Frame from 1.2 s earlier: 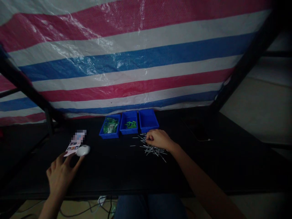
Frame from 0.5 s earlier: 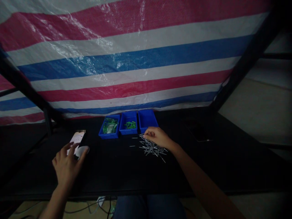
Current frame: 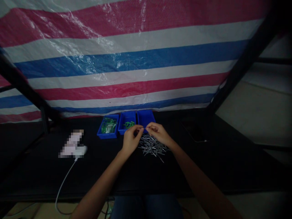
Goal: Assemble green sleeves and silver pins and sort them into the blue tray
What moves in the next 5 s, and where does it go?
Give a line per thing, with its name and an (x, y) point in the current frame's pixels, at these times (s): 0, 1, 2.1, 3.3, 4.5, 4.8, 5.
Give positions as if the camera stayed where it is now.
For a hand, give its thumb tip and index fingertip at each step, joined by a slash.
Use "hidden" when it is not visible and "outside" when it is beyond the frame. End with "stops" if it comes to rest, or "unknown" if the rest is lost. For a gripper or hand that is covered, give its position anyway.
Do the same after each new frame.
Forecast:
silver pin: (145, 128) (141, 134) (147, 130) (147, 124) (143, 127) stops
left hand: (144, 130)/(144, 128) (143, 130)/(143, 129) (148, 137)/(143, 136) (139, 128)/(138, 125) (129, 125)/(129, 123) stops
right hand: (146, 129)/(147, 131) (141, 139)/(143, 143) (150, 127)/(147, 126) (147, 131)/(146, 130) (133, 149)/(132, 146) (133, 148)/(133, 148) (133, 146)/(134, 147)

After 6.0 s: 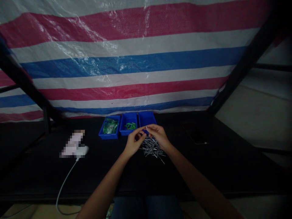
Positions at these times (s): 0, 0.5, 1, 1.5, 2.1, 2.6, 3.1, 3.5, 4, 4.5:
left hand: (146, 135)/(146, 127) (144, 132)/(145, 130) (146, 134)/(146, 135) (146, 134)/(146, 133) (144, 133)/(145, 133) (142, 131)/(142, 129) (143, 131)/(143, 130) (144, 134)/(145, 134) (140, 131)/(140, 129) (138, 130)/(137, 127)
right hand: (146, 129)/(146, 128) (145, 130)/(144, 128) (146, 130)/(145, 124) (145, 132)/(144, 126) (145, 131)/(145, 130) (143, 135)/(143, 134) (142, 135)/(142, 135) (147, 129)/(146, 128) (147, 129)/(145, 125) (143, 141)/(142, 140)

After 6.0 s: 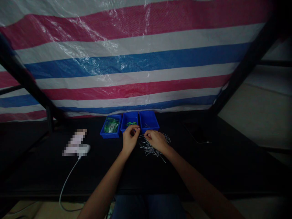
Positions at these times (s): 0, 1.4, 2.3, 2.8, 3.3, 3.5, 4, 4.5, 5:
silver pin: (144, 136) (142, 133) (148, 128) (147, 129) (146, 129) (145, 129) (143, 132) (144, 129) (152, 122)
left hand: (140, 129)/(139, 127) (142, 130)/(141, 129) (147, 134)/(145, 130) (148, 134)/(147, 133) (145, 132)/(145, 131) (144, 131)/(144, 131) (142, 131)/(143, 129) (143, 131)/(144, 127) (64, 144)/(62, 141)
right hand: (147, 136)/(146, 137) (142, 137)/(141, 135) (149, 128)/(146, 125) (150, 126)/(148, 125) (148, 129)/(146, 131) (148, 129)/(146, 131) (144, 136)/(144, 136) (143, 138)/(144, 137) (150, 128)/(150, 126)

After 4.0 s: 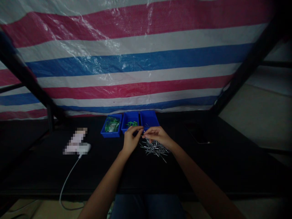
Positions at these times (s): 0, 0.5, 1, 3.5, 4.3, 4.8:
silver pin: (144, 131) (145, 129) (152, 122) hidden hidden hidden
silver pin: hidden hidden hidden (143, 136) (152, 124) (148, 128)
left hand: (142, 131)/(144, 128) (144, 130)/(145, 127) (65, 143)/(62, 139) (74, 137)/(77, 135) (152, 125)/(151, 126) (149, 127)/(147, 124)
right hand: (145, 136)/(144, 135) (144, 138)/(144, 137) (151, 127)/(151, 126) (144, 139)/(144, 140) (153, 125)/(153, 126) (148, 132)/(148, 133)

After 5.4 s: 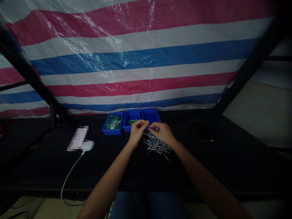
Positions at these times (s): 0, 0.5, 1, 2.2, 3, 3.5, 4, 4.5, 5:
silver pin: (149, 126) (154, 123) (153, 124) hidden hidden hidden hidden hidden hidden
silver pin: hidden hidden hidden hidden (149, 137) (153, 126) (154, 126) (150, 125) (150, 127)
left hand: (149, 122)/(149, 125) (156, 128)/(152, 126) (156, 129)/(152, 127) (67, 136)/(69, 138) (150, 123)/(152, 125) (153, 129)/(153, 126) (154, 130)/(155, 129) (151, 126)/(150, 125) (151, 126)/(151, 124)
right hand: (150, 129)/(150, 130) (156, 120)/(153, 119) (154, 122)/(154, 121) (150, 134)/(149, 132) (150, 138)/(150, 138) (155, 124)/(153, 122) (155, 122)/(155, 120) (152, 127)/(151, 126) (150, 131)/(151, 131)

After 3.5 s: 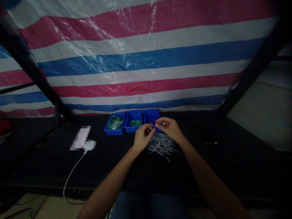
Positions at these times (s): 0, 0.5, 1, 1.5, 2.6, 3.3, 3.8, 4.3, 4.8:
silver pin: (155, 127) (156, 127) (151, 125) (151, 128) (153, 124) (151, 127) (158, 121) (154, 124) hidden
left hand: (155, 130)/(154, 127) (156, 131)/(156, 130) (153, 127)/(152, 126) (152, 126)/(153, 125) (153, 127)/(152, 125) (154, 128)/(153, 126) (90, 144)/(87, 141) (75, 135)/(76, 134) (135, 127)/(138, 128)
right hand: (156, 125)/(155, 123) (156, 123)/(156, 121) (153, 128)/(153, 127) (151, 132)/(152, 131) (156, 125)/(158, 120) (152, 129)/(151, 127) (158, 122)/(157, 121) (157, 125)/(155, 122) (151, 141)/(150, 138)

